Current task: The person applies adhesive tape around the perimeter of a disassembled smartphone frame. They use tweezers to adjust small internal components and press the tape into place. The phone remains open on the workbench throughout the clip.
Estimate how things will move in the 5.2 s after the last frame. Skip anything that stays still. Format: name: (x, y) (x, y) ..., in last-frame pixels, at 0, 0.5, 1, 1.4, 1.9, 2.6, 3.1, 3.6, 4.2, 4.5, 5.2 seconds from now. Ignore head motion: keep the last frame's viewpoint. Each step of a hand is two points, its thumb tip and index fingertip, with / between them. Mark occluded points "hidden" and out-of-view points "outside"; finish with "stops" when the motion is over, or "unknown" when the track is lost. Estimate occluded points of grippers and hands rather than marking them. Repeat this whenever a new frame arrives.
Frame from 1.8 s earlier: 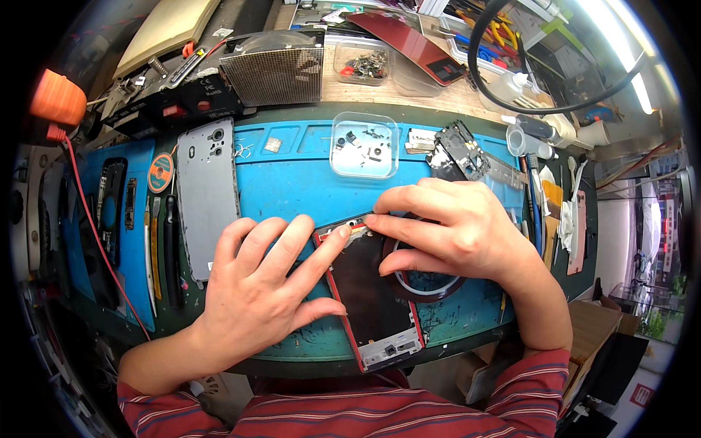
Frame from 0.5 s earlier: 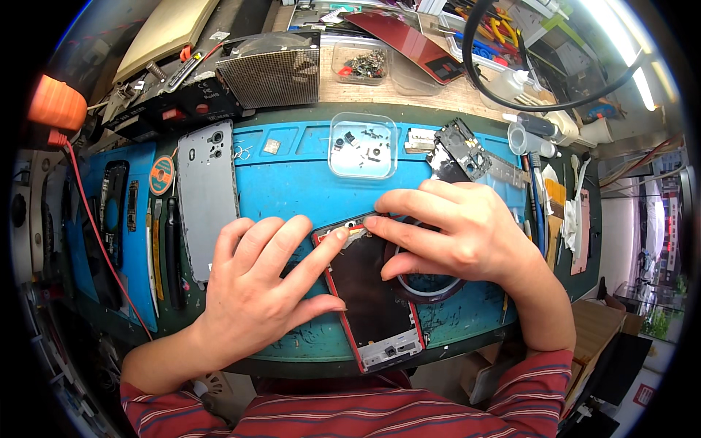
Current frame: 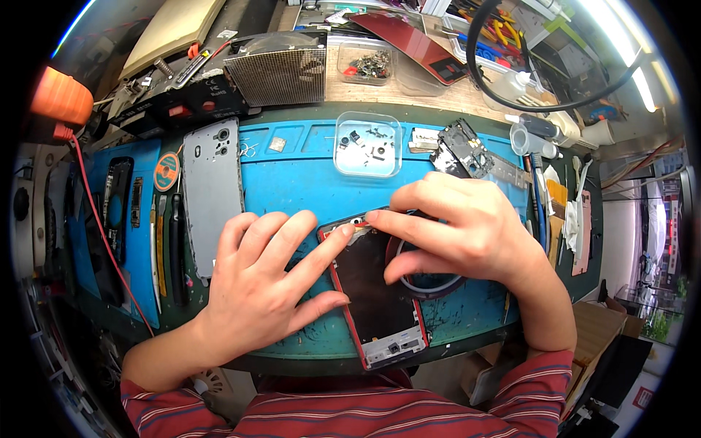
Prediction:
red adhesive tape roll: (432, 264) (376, 233) (333, 184) (304, 173) (310, 167) (301, 166) (300, 168) (312, 170) (403, 187) (432, 173) (296, 163)
pink-handled thread snips: hidden hidden (532, 278) (532, 278) (540, 267) (377, 261) (377, 257) (473, 272) (468, 275) stops
left hand: (338, 303)/(340, 233) (332, 287)/(331, 224) (305, 226)/(310, 215) (291, 222)/(288, 210) (299, 219)/(295, 206) (291, 217)/(289, 201) (290, 218)/(286, 203) (296, 225)/(290, 201) (332, 233)/(330, 190) (327, 257)/(343, 233) (296, 221)/(306, 202)
right hand: (393, 271)/(384, 218) (387, 224)/(332, 196) (592, 208)/(591, 165) (518, 264)/(528, 250) (539, 256)/(544, 233) (369, 265)/(385, 232) (366, 267)/(387, 233) (457, 274)/(482, 249) (448, 194)/(439, 172) (466, 172)/(463, 149) (569, 238)/(574, 216)

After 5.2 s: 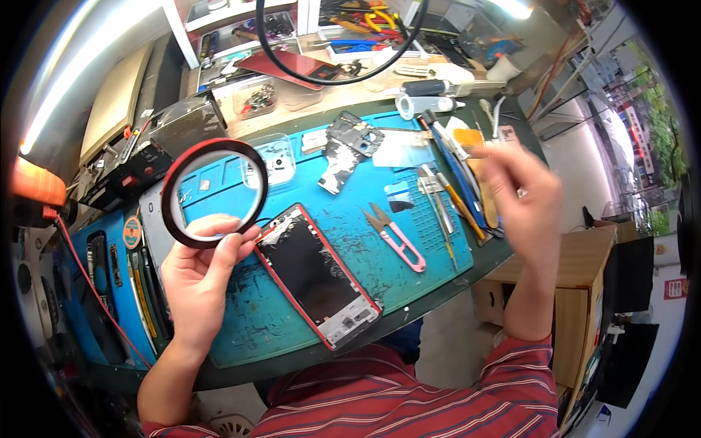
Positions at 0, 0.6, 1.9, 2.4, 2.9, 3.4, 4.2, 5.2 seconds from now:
slim yellow-handled metal tool: (445, 233) (419, 240) (334, 240) (337, 233) (341, 231) (337, 229) (445, 237) (421, 219)
left hand: (230, 238)/(233, 222) (233, 238)/(234, 221) (241, 243)/(243, 229) (244, 244)/(246, 229) unknown
right hand: (479, 168)/(477, 147) (437, 238)/(419, 217) (333, 239)/(312, 226) (333, 237)/(314, 224) (334, 236)/(315, 226) (331, 235)/(313, 221) (445, 227)/(427, 208) (327, 243)/(294, 227)

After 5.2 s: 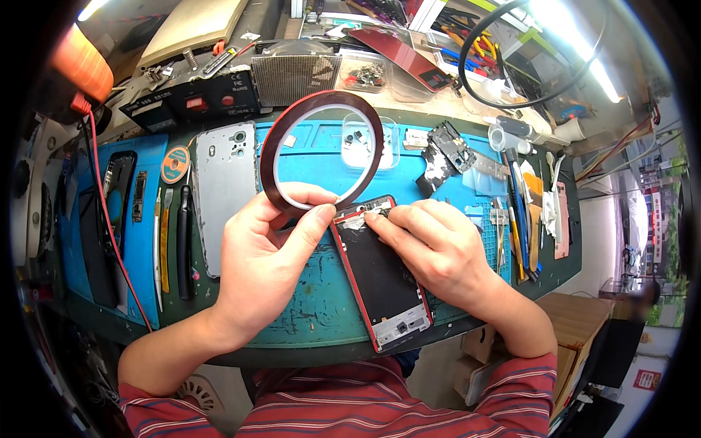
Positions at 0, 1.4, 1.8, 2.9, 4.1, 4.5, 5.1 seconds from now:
red adhesive tape roll: (321, 154) (319, 148) (400, 176) (466, 168) (464, 172) (426, 183) (334, 146)
pink-handled thread snips: (451, 245) (451, 245) (451, 245) (451, 245) (451, 245) (451, 245) (457, 228)
left hand: (327, 213)/(330, 201) (323, 205)/(325, 190) (361, 218)/(373, 171) (341, 264)/(355, 219) (338, 263)/(355, 218) (342, 237)/(356, 185) (323, 200)/(326, 174)
right hand: (399, 242)/(375, 217) (378, 225)/(390, 219) (439, 179)/(448, 116) (491, 152)/(484, 144) (488, 159)/(484, 146) (445, 169)/(436, 153) (452, 244)/(466, 214)

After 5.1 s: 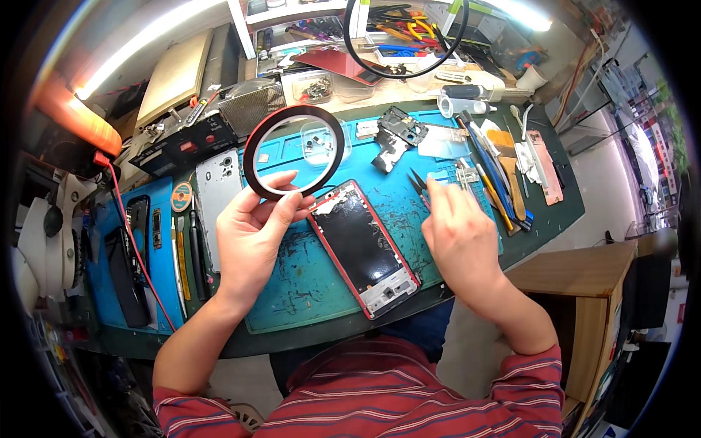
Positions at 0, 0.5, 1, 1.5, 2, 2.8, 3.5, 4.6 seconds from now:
red adhesive tape roll: (294, 153) (290, 157) (270, 162) (267, 163) (296, 183) (354, 222) (458, 193) (316, 263)
pink-handled thread snips: (427, 197) (360, 221) (353, 220) (351, 219) (351, 219) (444, 221) (523, 208) (487, 201)
left hand: (294, 197)/(294, 177) (292, 202)/(292, 183) (271, 202)/(276, 190) (266, 204)/(270, 193) unknown
right hand: (428, 213)/(431, 181) (358, 236)/(364, 202) (350, 232)/(358, 202) (349, 232)/(357, 205) (349, 233)/(357, 205) (400, 217)/(393, 204) (507, 199)/(488, 197) (468, 202)/(484, 193)

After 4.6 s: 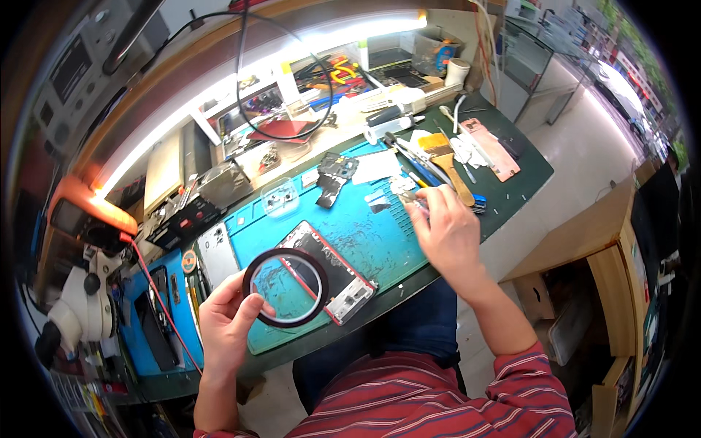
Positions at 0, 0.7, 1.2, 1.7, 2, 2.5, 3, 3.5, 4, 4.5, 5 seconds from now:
red adhesive tape roll: (285, 288) (264, 356) (329, 367) (421, 290) (421, 284) (423, 274) (409, 248) (386, 307) (379, 308) (373, 316) (395, 282)
red-edged smartphone frame: (326, 272) (326, 272) (326, 272) (323, 269) (322, 268) (306, 289) (320, 278) (308, 278) stops
left hand: (259, 292)/(257, 266) (235, 359)/(224, 328) (303, 369)/(293, 334) (356, 330)/(320, 281) (344, 319)/(335, 284) (310, 346)/(314, 325) (355, 323)/(314, 277) (368, 326)/(361, 318) (368, 320)/(363, 307) (355, 327)/(353, 319) (307, 294)/(307, 263)
right hand: (409, 209)/(422, 195) (322, 299)/(325, 242) (375, 327)/(361, 286) (425, 261)/(412, 266) (411, 259)/(393, 261) (415, 242)/(399, 251) (429, 219)/(415, 214) (405, 295)/(401, 266) (385, 305)/(382, 295) (384, 316)/(382, 304) (380, 277)/(382, 267)

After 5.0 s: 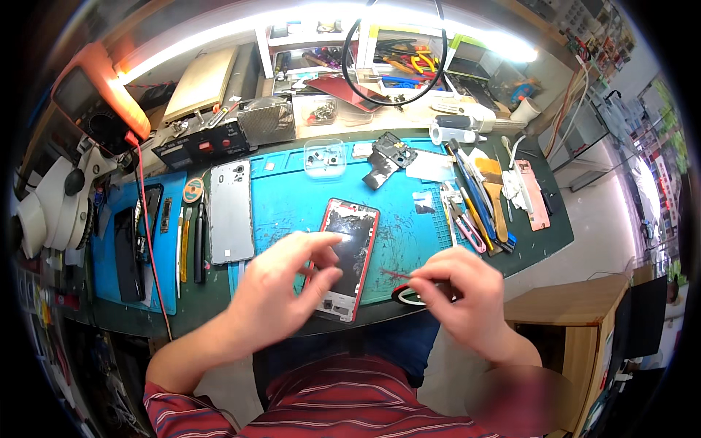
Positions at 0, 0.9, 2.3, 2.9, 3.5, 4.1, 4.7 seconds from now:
red adhesive tape roll: (427, 291) (409, 252) (407, 253) (406, 254) stops
left hand: (329, 272)/(343, 239) (331, 234)/(341, 197) (353, 275)/(352, 208) (358, 303)/(345, 219) (356, 303)/(346, 220) (357, 302)/(349, 217) (356, 300)/(356, 222)
right hand: (413, 281)/(420, 272) (393, 224)/(396, 222) (390, 229)/(394, 226) (388, 232)/(393, 228) stops

